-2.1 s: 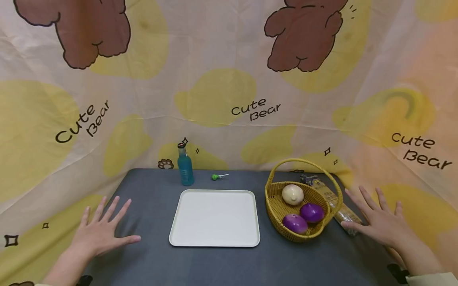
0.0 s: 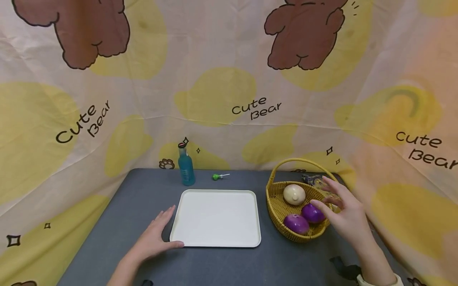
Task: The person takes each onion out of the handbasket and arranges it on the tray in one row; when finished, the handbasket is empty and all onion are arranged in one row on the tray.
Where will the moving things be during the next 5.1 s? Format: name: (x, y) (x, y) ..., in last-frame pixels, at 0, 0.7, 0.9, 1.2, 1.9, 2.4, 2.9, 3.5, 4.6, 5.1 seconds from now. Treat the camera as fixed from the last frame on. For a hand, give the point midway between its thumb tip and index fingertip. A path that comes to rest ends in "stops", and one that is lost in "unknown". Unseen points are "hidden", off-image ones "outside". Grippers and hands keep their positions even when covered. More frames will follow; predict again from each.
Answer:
light purple onion: (296, 224) (296, 224) (296, 224) (295, 223) (296, 222) (295, 215) (289, 206) (270, 207) (248, 207) (240, 205)
right hand: (316, 192) (293, 207) (290, 211) (290, 213) (289, 220) (290, 212) (286, 203) (268, 206) (244, 206) (236, 204)

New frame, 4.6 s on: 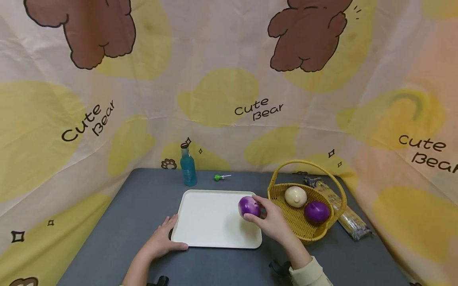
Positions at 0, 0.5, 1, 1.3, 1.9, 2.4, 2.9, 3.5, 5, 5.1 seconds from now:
light purple onion: (249, 207) (242, 205) (236, 205) (232, 205) (226, 204) (220, 204) (213, 206) (202, 207) stops
right hand: (245, 207) (237, 205) (232, 204) (228, 203) (222, 202) (216, 202) (208, 204) (197, 204) stops

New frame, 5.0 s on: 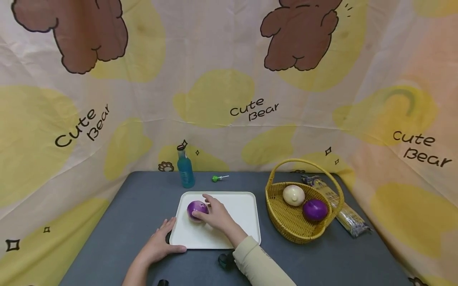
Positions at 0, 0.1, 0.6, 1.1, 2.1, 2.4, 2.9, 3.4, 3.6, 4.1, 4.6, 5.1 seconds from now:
right hand: (195, 204) (196, 203) (201, 199) (206, 197) (233, 191) (242, 189) (260, 187) (275, 186) (280, 185) (289, 186) (289, 187) (287, 193)

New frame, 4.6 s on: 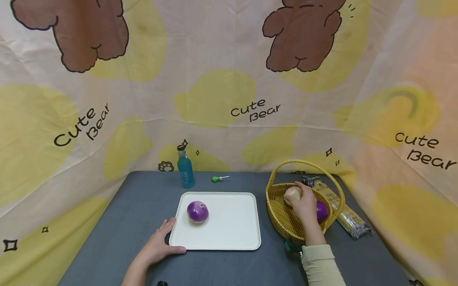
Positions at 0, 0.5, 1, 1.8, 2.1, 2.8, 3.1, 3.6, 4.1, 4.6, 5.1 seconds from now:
white onion: (293, 196) (292, 195) (291, 194) (287, 193) (284, 193) (263, 193) (255, 195) (244, 198) (235, 205) (228, 209) (223, 210)
right hand: (290, 188) (288, 194) (287, 191) (284, 188) (280, 189) (259, 191) (250, 192) (238, 196) (228, 202) (220, 207) (217, 208)

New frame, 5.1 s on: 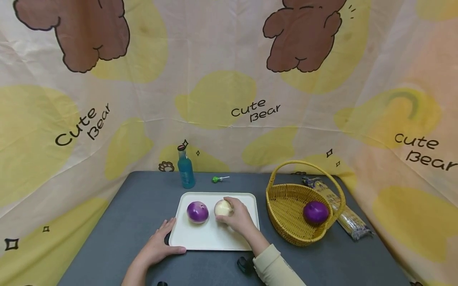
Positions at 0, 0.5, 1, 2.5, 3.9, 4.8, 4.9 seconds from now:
right hand: (217, 208) (213, 210) (213, 210) (238, 196) (277, 195) (296, 195) (297, 195)

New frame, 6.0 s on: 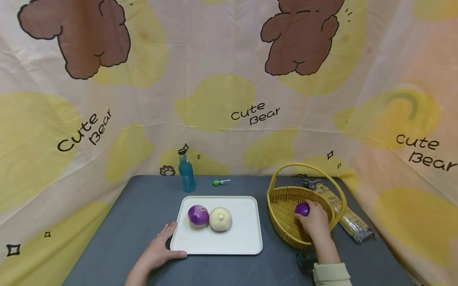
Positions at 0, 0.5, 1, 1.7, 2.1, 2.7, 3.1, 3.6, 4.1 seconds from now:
dark purple onion: (304, 211) (297, 206) (289, 205) (275, 203) (265, 204) (254, 207) (246, 212) (242, 215) (241, 216)
right hand: (299, 208) (294, 203) (285, 200) (271, 199) (261, 200) (248, 203) (241, 208) (237, 213) (235, 214)

